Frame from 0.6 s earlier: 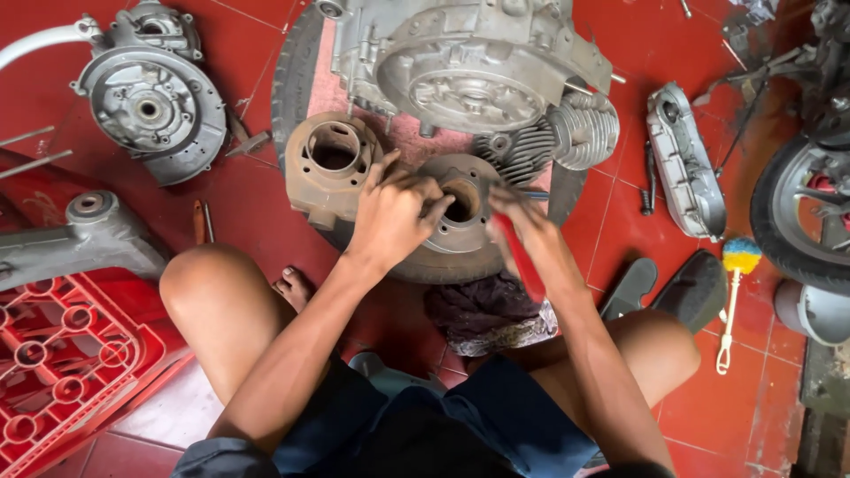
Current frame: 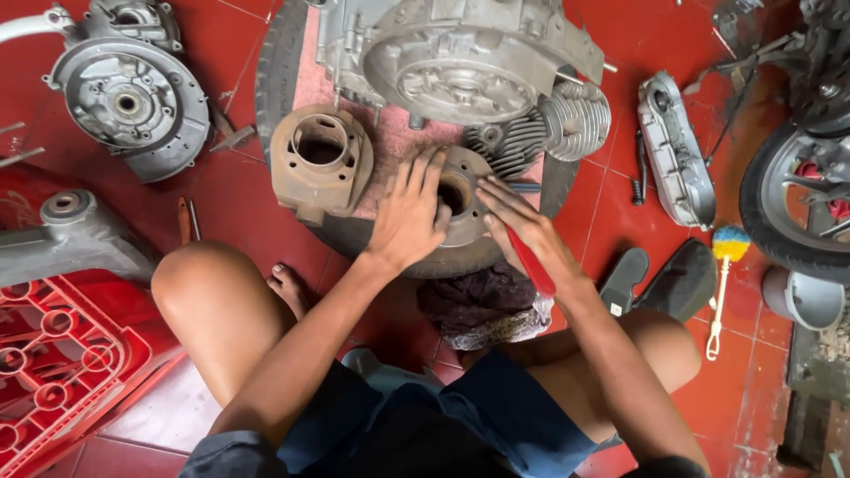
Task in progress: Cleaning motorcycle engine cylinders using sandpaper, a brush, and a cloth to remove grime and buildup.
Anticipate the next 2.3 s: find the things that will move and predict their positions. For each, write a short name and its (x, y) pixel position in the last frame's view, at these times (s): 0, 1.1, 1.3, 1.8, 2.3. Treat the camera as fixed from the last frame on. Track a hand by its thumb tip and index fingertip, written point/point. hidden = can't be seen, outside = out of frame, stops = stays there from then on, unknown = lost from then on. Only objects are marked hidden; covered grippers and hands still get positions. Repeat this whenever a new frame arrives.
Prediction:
red-handled paintbrush: (526, 255) (578, 249) (569, 241) (563, 237) (558, 255)
left hand: (442, 204)/(444, 152) (440, 208)/(457, 152) (441, 202)/(457, 164) (504, 245)/(498, 251) (474, 350)/(473, 344)
right hand: (487, 216)/(472, 191) (574, 218)/(534, 205) (591, 206)/(532, 203) (605, 209)/(536, 218) (525, 275)/(540, 267)

